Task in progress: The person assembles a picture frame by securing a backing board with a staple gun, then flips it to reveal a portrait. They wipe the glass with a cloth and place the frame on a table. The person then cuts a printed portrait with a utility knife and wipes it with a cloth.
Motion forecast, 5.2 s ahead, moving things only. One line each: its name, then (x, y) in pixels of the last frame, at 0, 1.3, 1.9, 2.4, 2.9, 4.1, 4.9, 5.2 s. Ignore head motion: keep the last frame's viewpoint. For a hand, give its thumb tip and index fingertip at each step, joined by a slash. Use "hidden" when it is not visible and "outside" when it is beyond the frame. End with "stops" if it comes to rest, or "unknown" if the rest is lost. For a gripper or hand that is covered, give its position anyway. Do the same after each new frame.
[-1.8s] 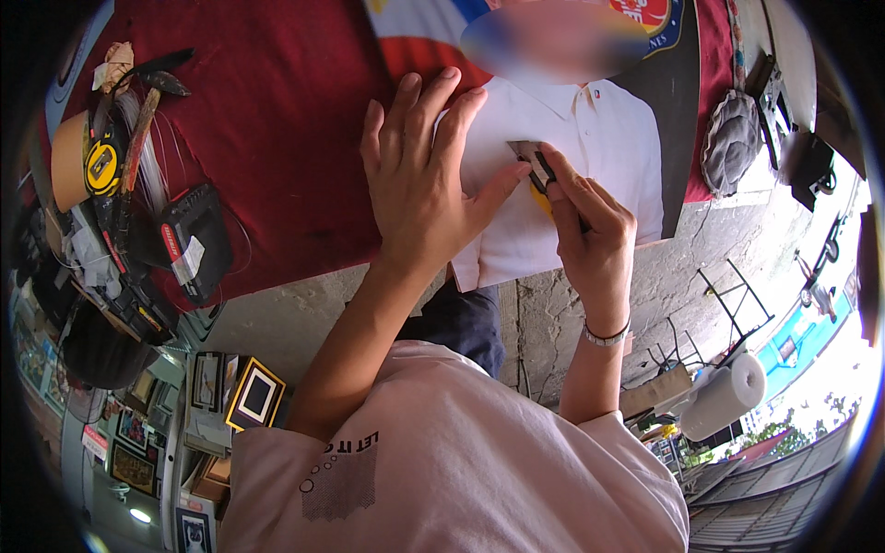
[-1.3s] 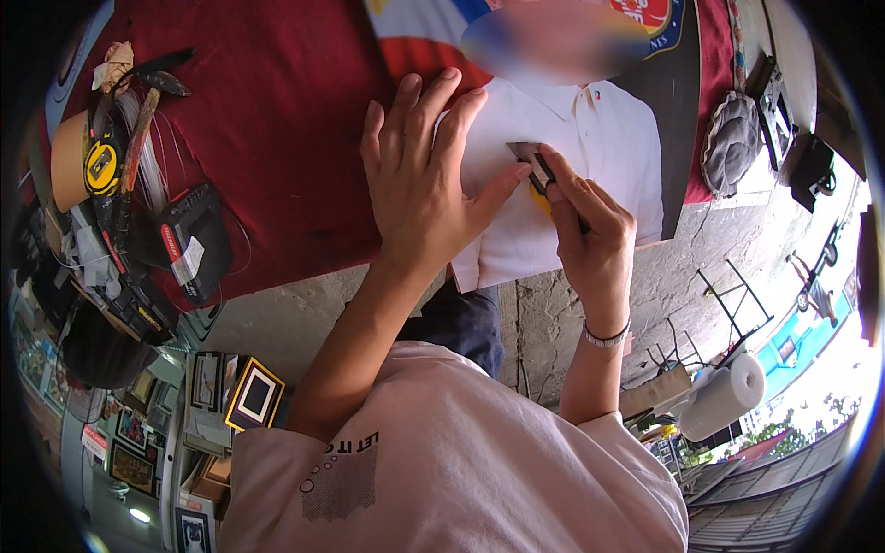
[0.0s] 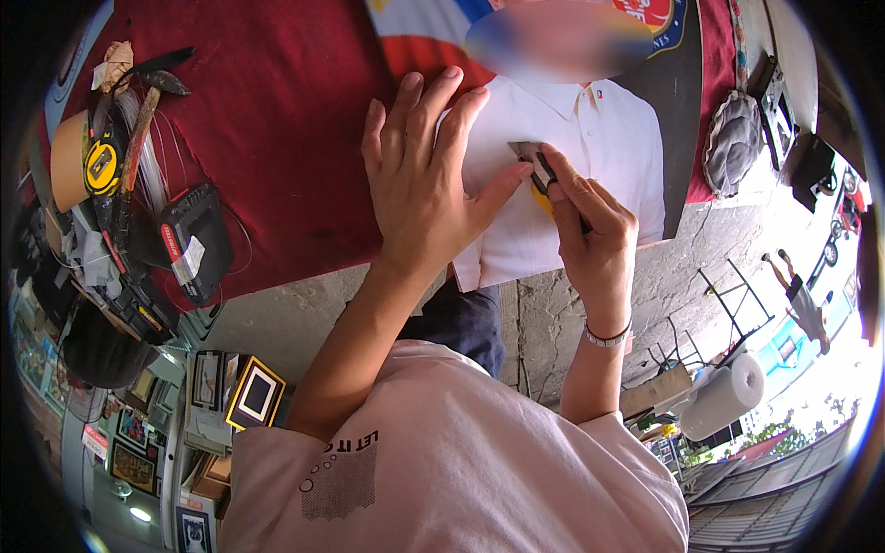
yellow and black utility knife: (552, 191) (552, 190) (552, 191) (531, 218) (380, 223) (272, 102) stops
grey-white wiping cloth: (732, 142) (732, 142) (732, 142) (732, 142) (732, 142) (687, 29) (537, 156) (586, 305)
right hand: (553, 187)/(551, 147) (554, 189)/(552, 148) (555, 190)/(551, 149) (521, 236)/(530, 191) (395, 240)/(403, 209) (706, 78)/(704, 17) (583, 165)/(537, 129) (635, 294)/(581, 269)

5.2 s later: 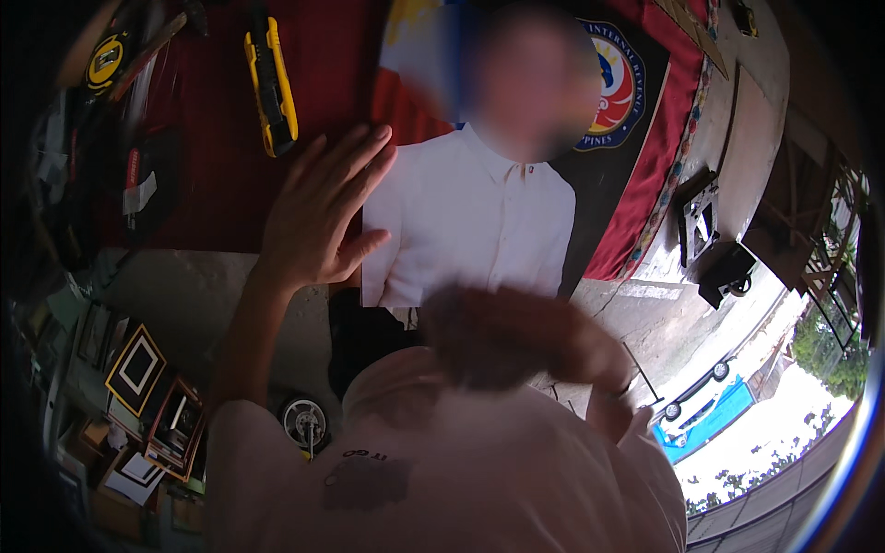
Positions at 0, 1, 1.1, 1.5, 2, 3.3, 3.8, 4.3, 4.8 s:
grey-white wiping cloth: (473, 336) (567, 227) (571, 212) (565, 250) (597, 190) (524, 355) (603, 335) (541, 180) (477, 21)
left hand: (388, 231)/(391, 147) (521, 212)/(555, 171) (518, 211)/(552, 172) (519, 208)/(551, 170) (517, 207)/(552, 167) (559, 192)/(579, 143) (571, 239)/(591, 197) (480, 224)/(485, 161) (486, 231)/(493, 165)
right hand: (519, 340)/(475, 306) (530, 255)/(564, 212) (545, 242)/(569, 201) (560, 263)/(565, 228) (582, 230)/(588, 189) (520, 371)/(521, 352) (601, 343)/(604, 317) (514, 207)/(513, 156) (477, 67)/outside

